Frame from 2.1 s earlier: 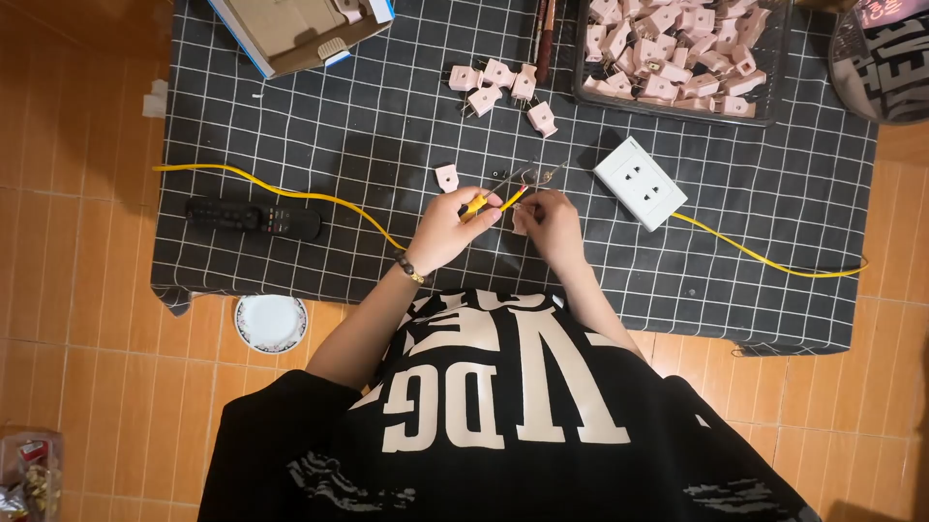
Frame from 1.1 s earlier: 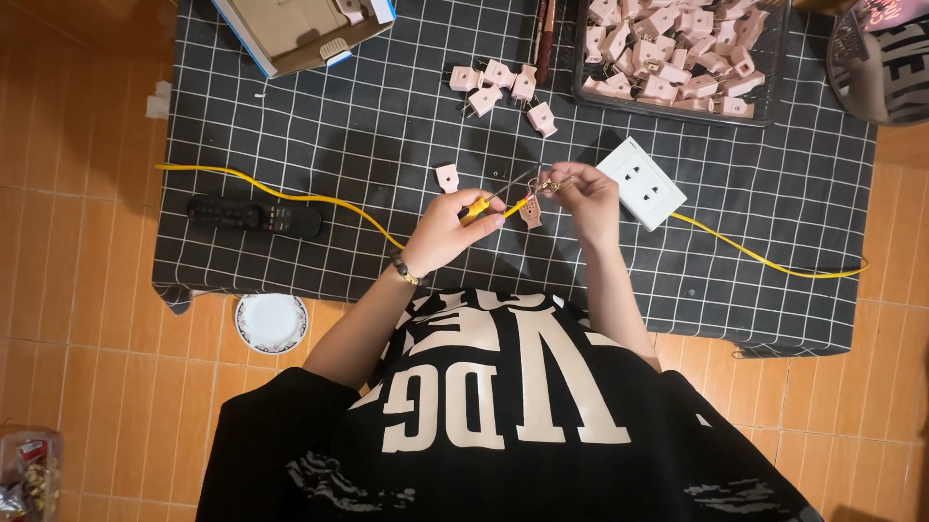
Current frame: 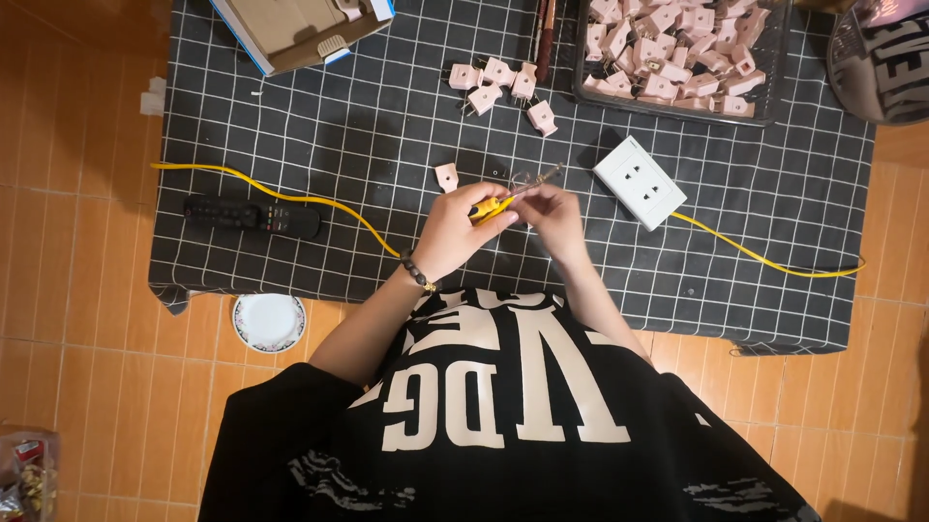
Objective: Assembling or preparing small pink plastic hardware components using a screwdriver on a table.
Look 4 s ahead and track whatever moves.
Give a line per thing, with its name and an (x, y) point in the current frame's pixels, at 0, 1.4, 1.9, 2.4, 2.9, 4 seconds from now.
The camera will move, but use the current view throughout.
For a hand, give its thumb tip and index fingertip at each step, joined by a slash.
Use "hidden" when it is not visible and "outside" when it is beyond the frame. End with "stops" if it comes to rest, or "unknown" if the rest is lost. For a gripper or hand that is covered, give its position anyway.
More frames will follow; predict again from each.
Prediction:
yellow-handled screwdriver: (502, 200) (462, 177) (482, 181) (483, 175) (390, 173) (385, 183)
open pink plug housing half: hidden (530, 211) (531, 211) (532, 211) (530, 211) (553, 196)
left hand: (515, 215)/(508, 194) (463, 187)/(469, 179) (493, 186)/(495, 181) (490, 179)/(493, 170) (392, 183)/(387, 171) (383, 184)/(380, 194)
right hand: (506, 203)/(511, 195) (555, 209)/(546, 200) (566, 207)/(556, 197) (556, 207)/(549, 202) (551, 207)/(551, 204) (574, 263)/(569, 243)

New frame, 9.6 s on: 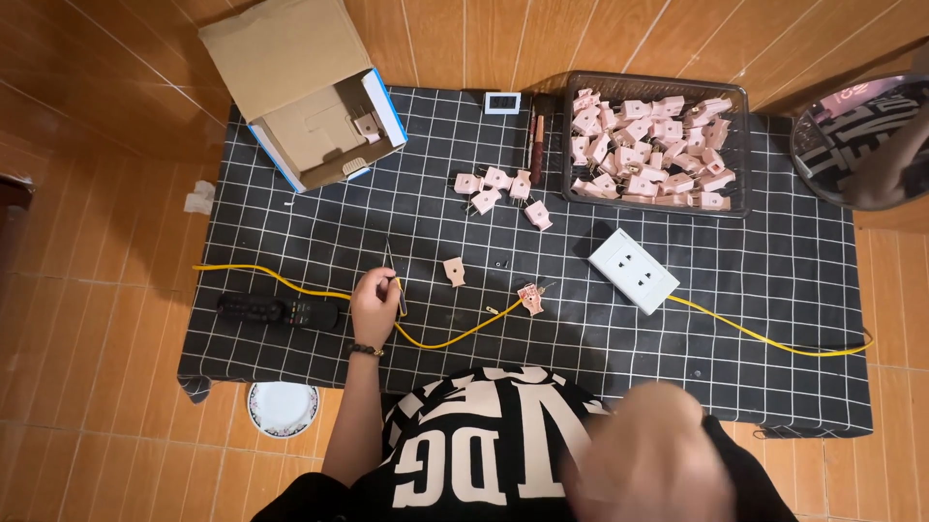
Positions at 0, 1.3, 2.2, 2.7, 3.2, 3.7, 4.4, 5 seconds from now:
open pink plug housing half: (531, 299) (523, 299) (529, 264) (520, 258) (521, 261) (523, 265) (532, 291) (523, 300)
yellow cable: (345, 297) (359, 303) (359, 302) (359, 303) (361, 305) (362, 305) (361, 305) (360, 316)
left hand: (394, 283)/(393, 277) (489, 309)/(491, 293) (490, 296)/(491, 287) (482, 290)/(487, 283) (486, 299)/(489, 292) (488, 305)/(491, 298) (495, 329)/(494, 330) (489, 323)/(494, 307)

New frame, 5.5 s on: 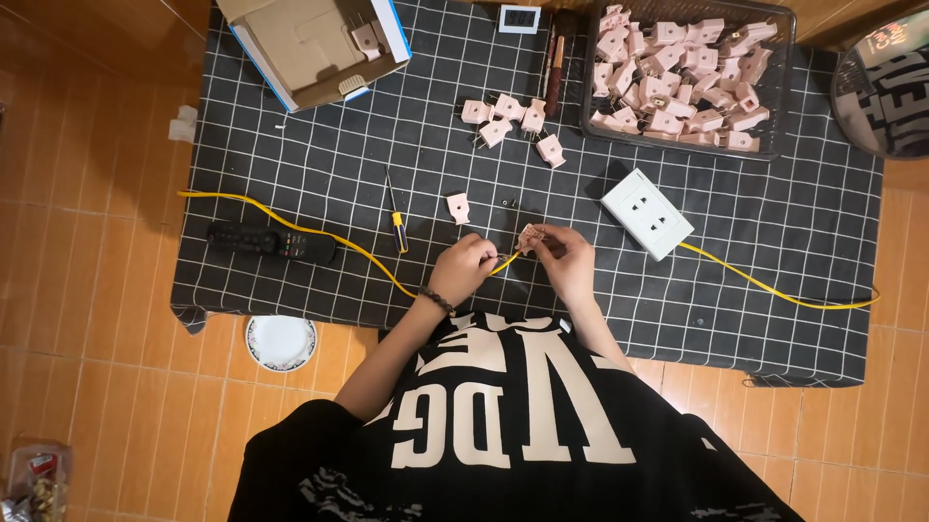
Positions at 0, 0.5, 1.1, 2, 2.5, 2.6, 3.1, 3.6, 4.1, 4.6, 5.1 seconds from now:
small brass plug prong: (499, 255) (497, 248) (494, 252) (501, 253) (500, 254) (501, 254) (502, 255) (502, 258) (500, 243) (503, 224) (517, 242)
left hand: (494, 261)/(491, 257) (490, 249)/(485, 247) (489, 258)/(490, 250) (489, 256)/(490, 250) (490, 256)/(492, 249) (490, 255)/(493, 249) (492, 254)/(496, 250) (491, 255)/(497, 251) (493, 244)/(500, 239) (492, 222)/(500, 215) (514, 250)/(517, 240)
right hand: (531, 242)/(535, 227) (533, 241)/(538, 227) (531, 240)/(533, 223) (529, 241)/(527, 229) (528, 248)/(533, 235) (531, 254)/(534, 239) (536, 260)/(537, 249) (522, 254)/(540, 224) (525, 233)/(522, 224) (523, 231)/(525, 222) (533, 243)/(525, 239)

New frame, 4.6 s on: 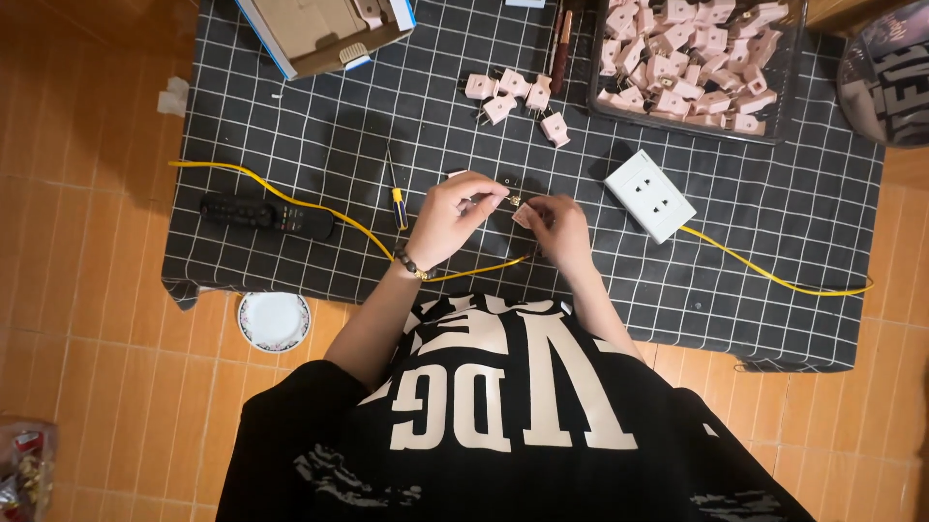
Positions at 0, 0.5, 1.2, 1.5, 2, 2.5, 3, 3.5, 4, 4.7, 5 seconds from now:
small brass plug prong: (512, 199) (523, 221) (577, 197) (551, 185) (536, 207) (531, 207) (526, 208) (525, 210) (542, 200) (512, 212) (513, 209)
left hand: (499, 198)/(507, 192) (517, 231)/(521, 221) (527, 247)/(538, 232) (526, 229)/(532, 210) (522, 215)/(527, 202) (524, 210)/(528, 200) (518, 214)/(524, 202) (518, 211)/(519, 203) (512, 208)/(508, 203) (495, 198)/(498, 196) (499, 202)/(496, 193)
right hand: (527, 212)/(529, 203) (538, 223)/(530, 219) (590, 192)/(584, 186) (562, 186)/(554, 179) (546, 191)/(545, 184) (529, 211)/(536, 201) (527, 216)/(532, 212) (536, 210)/(540, 205) (558, 199)/(555, 196) (522, 209)/(521, 210) (516, 212)/(515, 213)

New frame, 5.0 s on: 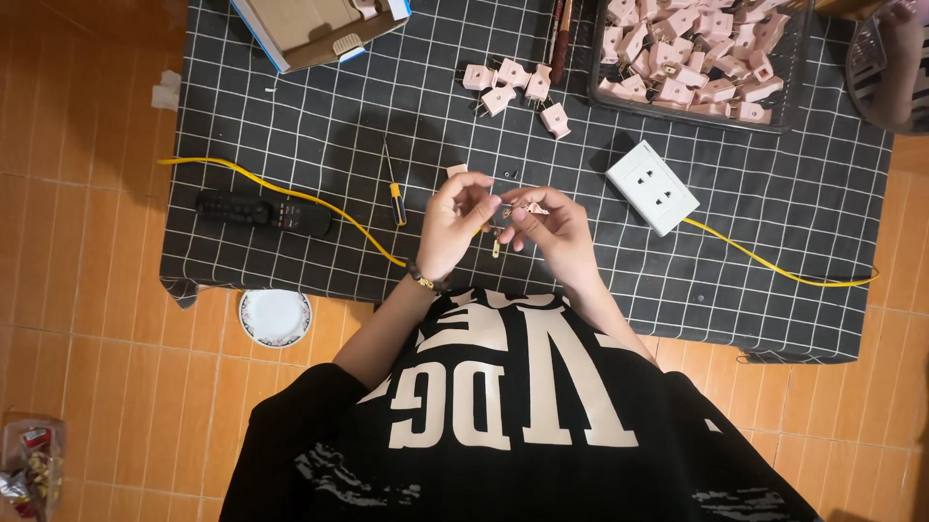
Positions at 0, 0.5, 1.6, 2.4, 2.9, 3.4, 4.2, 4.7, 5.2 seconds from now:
left hand: (498, 197)/(494, 187) (497, 201)/(490, 204) (507, 217)/(510, 210) (510, 219)/(515, 210) (511, 205)/(519, 200) (516, 207)/(521, 204) (510, 209)/(516, 207) (514, 214)/(519, 213) (513, 220)/(517, 217)
right hand: (515, 207)/(514, 209) (501, 216)/(503, 213) (519, 208)/(525, 209) (535, 202)/(539, 199) (539, 193)/(537, 187) (530, 200)/(529, 194) (521, 215)/(525, 203) (522, 226)/(529, 217) (529, 210)/(529, 206)

